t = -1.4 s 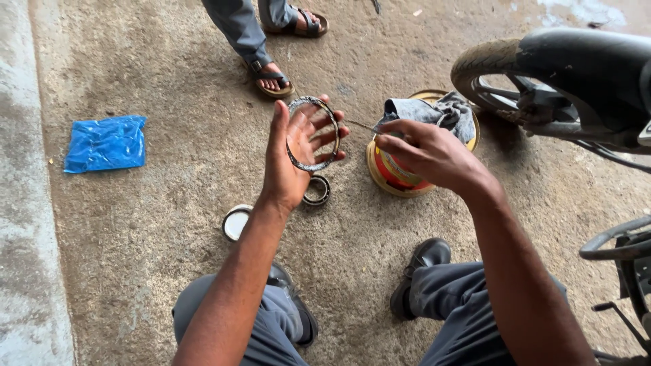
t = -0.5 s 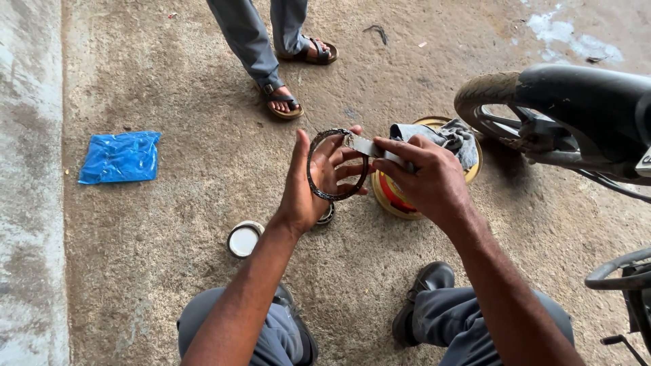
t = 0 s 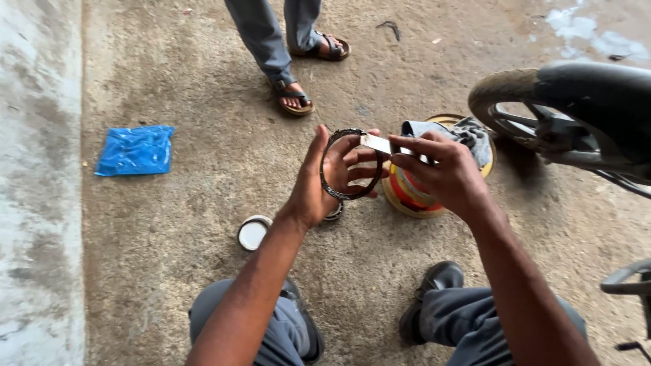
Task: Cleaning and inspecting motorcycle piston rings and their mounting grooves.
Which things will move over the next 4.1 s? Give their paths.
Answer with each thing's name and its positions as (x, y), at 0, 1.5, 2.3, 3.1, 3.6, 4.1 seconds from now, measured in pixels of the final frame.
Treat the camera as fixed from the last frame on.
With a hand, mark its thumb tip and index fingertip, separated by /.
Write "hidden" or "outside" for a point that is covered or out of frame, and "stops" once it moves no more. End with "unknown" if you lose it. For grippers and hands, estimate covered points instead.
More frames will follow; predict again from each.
dark metal ring: (351, 164) (352, 170) (346, 161) (355, 151) (353, 146) (337, 137)
hacksaw blade piece: (392, 149) (397, 157) (393, 165) (429, 130) (426, 129) (422, 144)
left hand: (316, 128)/(375, 134) (327, 131)/(378, 149) (313, 123)/(363, 133) (320, 119)/(376, 121) (318, 117)/(372, 116) (302, 105)/(358, 106)
right hand: (397, 163)/(393, 140) (392, 173)/(385, 146) (421, 180)/(395, 156) (425, 125)/(411, 120) (430, 122)/(408, 120) (434, 116)/(394, 142)

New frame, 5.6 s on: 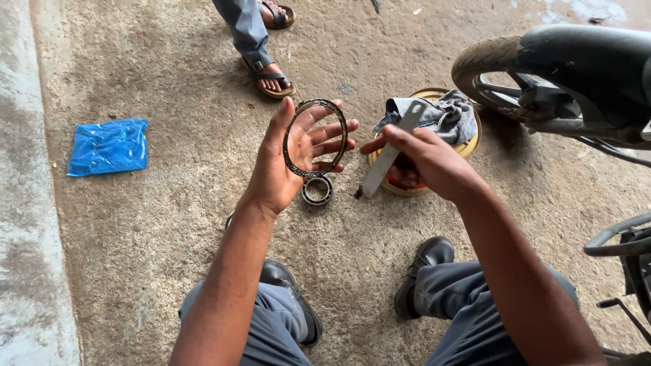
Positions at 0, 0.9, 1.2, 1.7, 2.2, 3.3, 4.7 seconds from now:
dark metal ring: (315, 138) (326, 143) (341, 145) (348, 152) (351, 154) (356, 169) (358, 176)
hacksaw blade piece: (393, 147) (417, 123) (420, 118) (422, 116) (416, 120) (401, 129) (406, 131)
left hand: (284, 107)/(338, 107) (292, 108)/(358, 113) (306, 119)/(359, 110) (313, 125)/(366, 114) (319, 131)/(370, 117) (331, 129)/(379, 142) (344, 132)/(389, 161)
right hand: (388, 127)/(365, 148) (422, 107)/(392, 118) (419, 108)/(398, 111) (423, 106)/(404, 111) (420, 108)/(403, 113) (389, 133)/(380, 132) (395, 139)/(385, 138)

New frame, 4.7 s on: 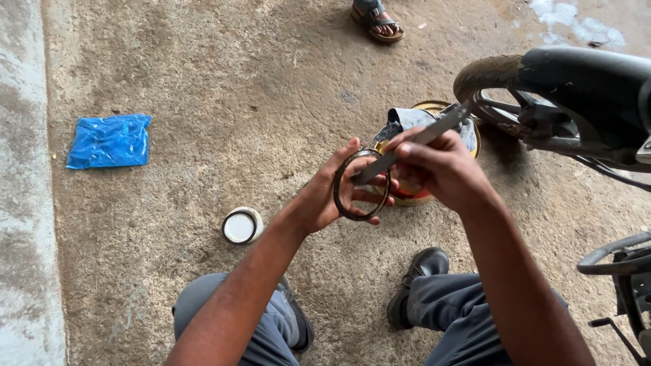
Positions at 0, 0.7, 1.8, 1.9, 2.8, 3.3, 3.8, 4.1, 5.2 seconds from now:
dark metal ring: (362, 184) (361, 183) (361, 191) (362, 194) (360, 193) (330, 148) (339, 152) (340, 156) (340, 148)
hacksaw blade piece: (412, 143) (412, 129) (386, 145) (388, 149) (383, 181) (417, 122) (425, 117) (420, 120) (395, 134)
left hand: (351, 141)/(393, 171) (345, 139)/(380, 160) (357, 149)/(388, 173) (359, 149)/(389, 170) (362, 154)/(385, 180) (302, 118)/(347, 111) (325, 128)/(351, 112) (328, 133)/(354, 119) (313, 128)/(334, 103)
right hand: (401, 151)/(391, 149) (400, 134)/(401, 140) (375, 161)/(371, 160) (373, 167)/(370, 163) (380, 205)/(371, 195) (401, 137)/(400, 137) (407, 130)/(405, 131) (401, 133)/(401, 134) (389, 140)/(385, 144)

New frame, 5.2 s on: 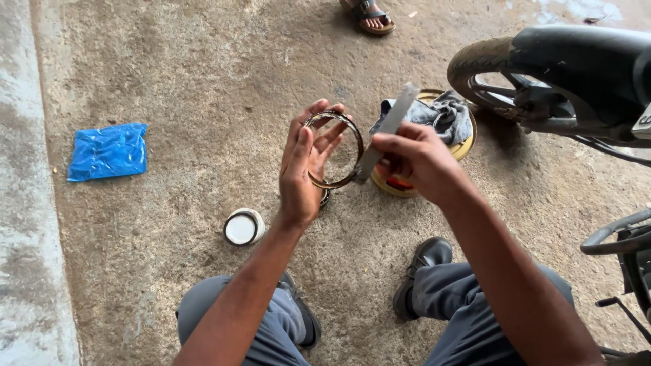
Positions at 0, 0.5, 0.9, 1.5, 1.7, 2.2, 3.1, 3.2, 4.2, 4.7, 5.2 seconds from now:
dark metal ring: (332, 149) (340, 161) (338, 165) (321, 149) (318, 147) (322, 152) (324, 153) (323, 152) (344, 155) (349, 166) (358, 168)
hacksaw blade piece: (387, 132) (416, 115) (396, 124) (378, 135) (395, 126) (384, 129) (362, 150) (364, 149) (367, 151) (390, 132) (406, 120)
left hand: (304, 132)/(323, 105) (324, 142)/(342, 117) (326, 150)/(345, 123) (304, 140)/(313, 105) (295, 136)/(304, 101) (303, 144)/(317, 113) (307, 139)/(321, 110) (301, 135)/(314, 112) (294, 132)/(333, 123) (320, 140)/(349, 140) (340, 146)/(354, 141)
right hand: (381, 139)/(377, 142) (396, 132)/(396, 134) (380, 141)/(377, 141) (376, 140)/(371, 142) (389, 129)/(384, 131) (370, 140)/(368, 141) (359, 152)/(357, 156) (359, 152)/(357, 157) (361, 153)/(359, 158) (386, 130)/(384, 136) (406, 118)/(400, 124)

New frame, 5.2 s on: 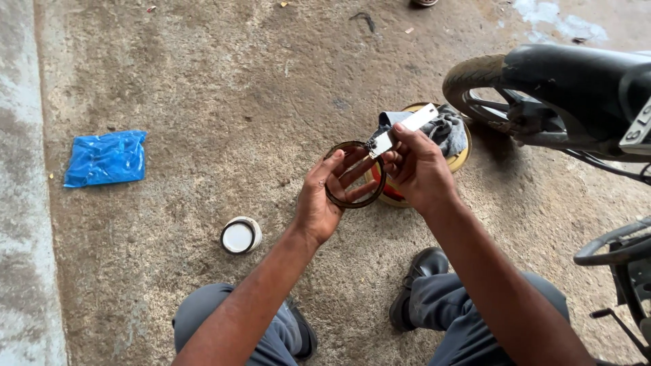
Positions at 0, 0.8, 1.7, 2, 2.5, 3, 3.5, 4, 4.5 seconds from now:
dark metal ring: (355, 175) (350, 194) (400, 173) hidden hidden hidden hidden (400, 185) hidden
hacksaw blade piece: (403, 129) (449, 142) (429, 180) (420, 180) (430, 200) (413, 218) (420, 220) (407, 210) (407, 199)
left hand: (338, 154)/(352, 149) (360, 168)/(366, 158) (402, 158)/(404, 161) (401, 145)/(399, 151) (416, 159)/(417, 156) (415, 163)/(416, 160) (418, 161)/(417, 158) (410, 164)/(410, 160) (404, 162)/(405, 159)
right hand: (403, 127)/(397, 132) (446, 140)/(441, 145) (429, 184)/(419, 182) (462, 179)/(433, 171) (438, 188)/(431, 180) (414, 205)/(420, 201) (422, 221)/(419, 218) (410, 207)/(405, 205) (403, 200)/(401, 194)

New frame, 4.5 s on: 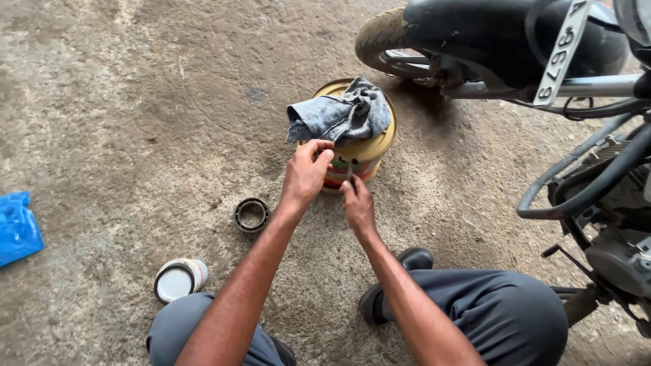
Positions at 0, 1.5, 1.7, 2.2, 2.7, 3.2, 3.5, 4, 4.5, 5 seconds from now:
dark metal ring: hidden (315, 162) (292, 162) (287, 170) (286, 196) (268, 196) (271, 168) (313, 104) (295, 185) (313, 217)
hacksaw blade piece: (350, 181) (363, 128) (365, 109) (376, 24) (282, 147) (294, 153) (328, 147) (398, 83) (337, 146) (319, 176)
grey cloth rag: (341, 114) (341, 114) (338, 123) (342, 117) (291, 241) (298, 279) (317, 277) (379, 197) (272, 255) (311, 281)
left hand: (329, 150)/(331, 144) (309, 141)/(322, 134) (289, 145)/(296, 128) (255, 150)/(259, 123) (267, 164)/(266, 122) (229, 179)/(223, 143) (215, 192)/(198, 150) (356, 192)/(344, 160) (212, 182)/(215, 174) (283, 208)/(287, 199)
right hand: (346, 183)/(343, 177) (361, 137)/(368, 123) (375, 119)/(374, 108) (362, 54)/(367, 60) (285, 164)/(291, 152) (300, 177)/(303, 157) (315, 165)/(319, 154) (363, 109)/(365, 102) (333, 165)/(334, 147) (329, 190)/(326, 172)

